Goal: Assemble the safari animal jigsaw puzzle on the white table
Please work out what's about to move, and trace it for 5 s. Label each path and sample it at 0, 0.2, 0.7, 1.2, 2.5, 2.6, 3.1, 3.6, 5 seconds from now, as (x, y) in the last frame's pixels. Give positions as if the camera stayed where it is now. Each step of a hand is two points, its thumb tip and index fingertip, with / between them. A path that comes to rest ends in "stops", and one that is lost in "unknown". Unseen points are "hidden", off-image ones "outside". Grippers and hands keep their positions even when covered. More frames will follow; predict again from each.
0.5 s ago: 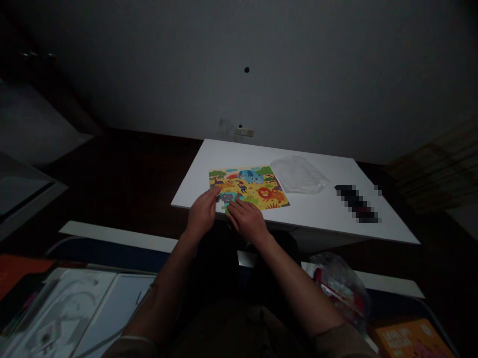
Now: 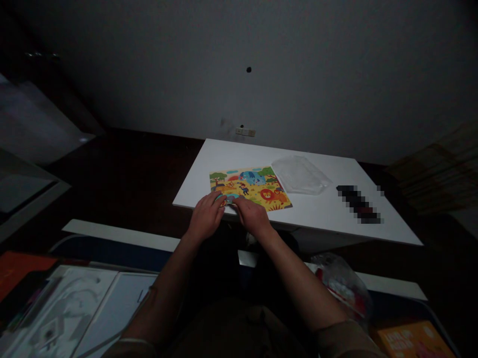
stack of green-backed puzzle pieces: (231, 200) (230, 200) (233, 202) (234, 205) (257, 200) (258, 201) (275, 201) (275, 202) (290, 207)
left hand: (224, 209)/(228, 197) (222, 208)/(227, 196) (220, 199)/(226, 188) (224, 199)/(229, 189) (246, 198)/(244, 192) (246, 199)/(244, 193) (257, 217)/(253, 198) (248, 216)/(255, 207) (264, 208)/(266, 202)
right hand: (237, 208)/(231, 202) (237, 206)/(233, 201) (243, 209)/(236, 204) (240, 210)/(233, 202) (263, 199)/(264, 193) (262, 200)/(263, 196) (273, 201)/(272, 193) (275, 207)/(270, 197) (293, 209)/(295, 199)

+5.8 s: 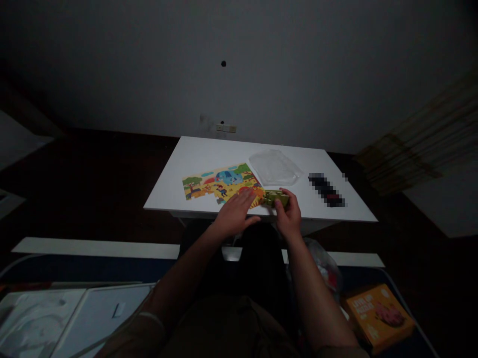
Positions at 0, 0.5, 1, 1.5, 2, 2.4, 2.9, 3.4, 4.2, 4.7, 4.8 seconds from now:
stack of green-backed puzzle pieces: (275, 198) (275, 203) (261, 197) (289, 206) (275, 201) (274, 196) (276, 200) (274, 198) (270, 194) (268, 200) (266, 200)
left hand: (257, 217)/(257, 195) (253, 209)/(255, 202) (250, 194)/(253, 195) (266, 214)/(268, 207) (261, 192)/(258, 194) (256, 202)/(252, 188) (253, 215)/(255, 200) (255, 216)/(255, 202) (238, 212)/(242, 202) (237, 199)/(239, 196) (236, 196)/(239, 193)
right hand: (277, 201)/(281, 190) (277, 205)/(281, 196) (262, 204)/(263, 195) (291, 208)/(294, 198) (278, 205)/(278, 192) (277, 197)/(280, 186) (280, 201)/(281, 190) unknown

